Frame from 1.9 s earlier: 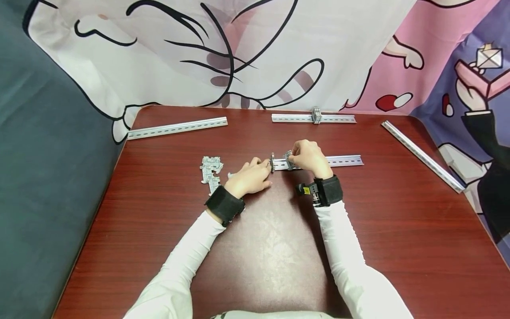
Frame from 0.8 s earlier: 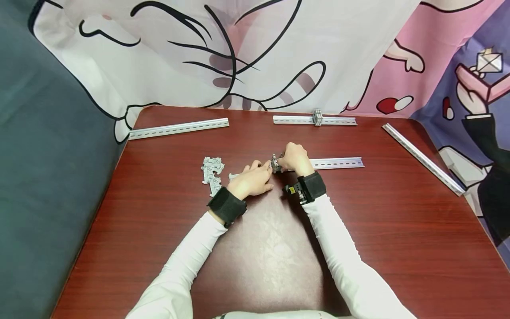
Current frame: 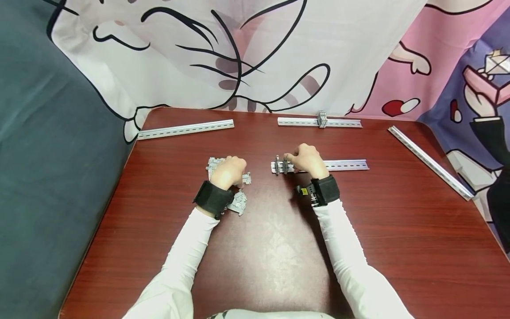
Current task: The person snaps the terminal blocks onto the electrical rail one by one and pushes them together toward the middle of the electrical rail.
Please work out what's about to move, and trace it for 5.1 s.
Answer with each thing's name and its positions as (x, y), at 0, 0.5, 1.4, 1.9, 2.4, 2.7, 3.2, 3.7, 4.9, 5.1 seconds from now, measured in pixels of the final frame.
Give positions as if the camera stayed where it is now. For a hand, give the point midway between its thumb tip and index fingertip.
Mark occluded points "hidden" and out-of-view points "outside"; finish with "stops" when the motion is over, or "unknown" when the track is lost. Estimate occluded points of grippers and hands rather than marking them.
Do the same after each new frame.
gray terminal block: (245, 178) (253, 181) (281, 155) (361, 162) (355, 162) (354, 161) (356, 162) (353, 162) (329, 163) (328, 163)
left hand: (234, 183) (245, 179) (268, 161) (274, 178) (273, 179) (273, 179) (273, 179) (268, 174) unknown
right hand: (282, 161) (288, 160) (278, 154) (354, 158) (351, 159) (350, 160) (350, 160) (349, 162) (327, 162) (326, 162)

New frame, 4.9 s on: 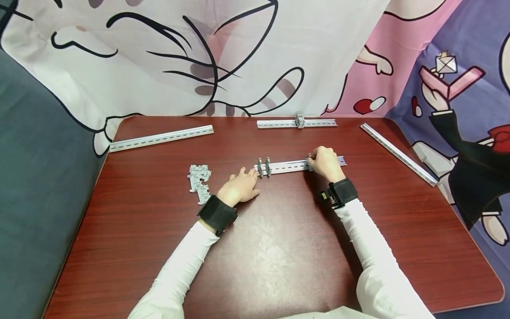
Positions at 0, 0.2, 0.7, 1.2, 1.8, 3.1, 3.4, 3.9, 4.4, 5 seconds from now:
gray terminal block: (268, 167) (268, 167) (268, 167) (268, 167) (268, 167) (280, 163) (289, 161) (302, 159) stops
right hand: (307, 161) (306, 162) (292, 160) (233, 200) (250, 177) (279, 168) (288, 166) (302, 164) (276, 161) (257, 171)

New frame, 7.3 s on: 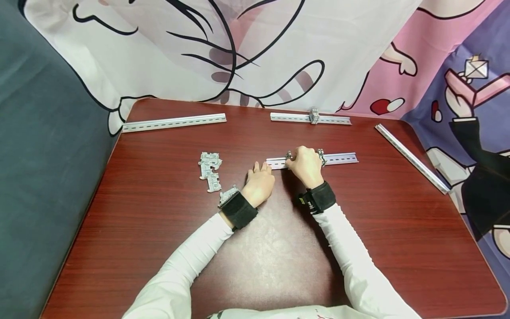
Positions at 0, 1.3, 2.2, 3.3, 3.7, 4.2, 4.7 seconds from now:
gray terminal block: (288, 157) (294, 157) (299, 157) (307, 157) (310, 156) (315, 156) (316, 157)
right hand: (288, 161) (292, 161) (297, 161) (304, 161) (309, 160) (314, 161) (316, 158)

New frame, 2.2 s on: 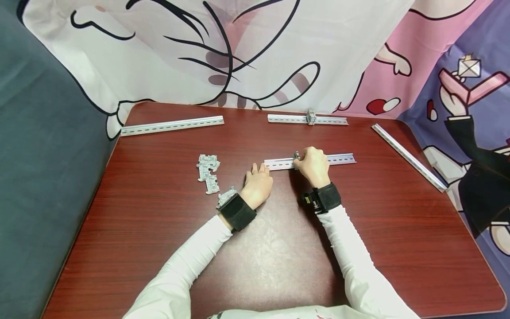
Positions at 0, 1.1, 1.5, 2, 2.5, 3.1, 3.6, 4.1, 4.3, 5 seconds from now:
gray terminal block: (296, 158) (304, 157) (307, 157) (312, 156) (313, 157) (314, 157) (315, 155) (316, 150) (315, 148) (313, 142)
gray terminal block: (315, 156) (315, 156) (315, 156) (315, 156) (315, 156) (318, 156) (318, 153) (319, 148) (318, 146) (314, 139)
gray terminal block: (319, 155) (319, 155) (319, 155) (319, 155) (319, 155) (321, 155) (321, 151) (321, 147) (320, 144) (316, 137)
slotted silver DIN rail: (310, 162) (310, 162) (310, 162) (310, 162) (311, 162) (311, 162) (312, 160) (312, 156) (312, 153) (310, 145)
left hand: (262, 178) (263, 175) (262, 176) (262, 176) (262, 175) (222, 173) (182, 200) (175, 206) (169, 209) unknown
right hand: (295, 162) (302, 161) (306, 160) (311, 161) (313, 158) (312, 161) (314, 159) (314, 154) (315, 152) (312, 144)

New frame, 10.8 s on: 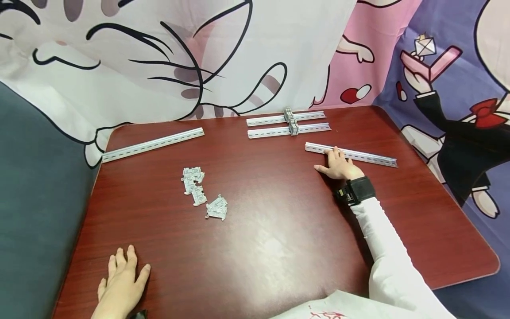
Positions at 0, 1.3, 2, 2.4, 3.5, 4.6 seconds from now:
slotted silver DIN rail: (351, 155) (321, 153) (306, 154) (299, 156) (281, 161) (279, 163)
right hand: (314, 158) (288, 164) (274, 168) unknown

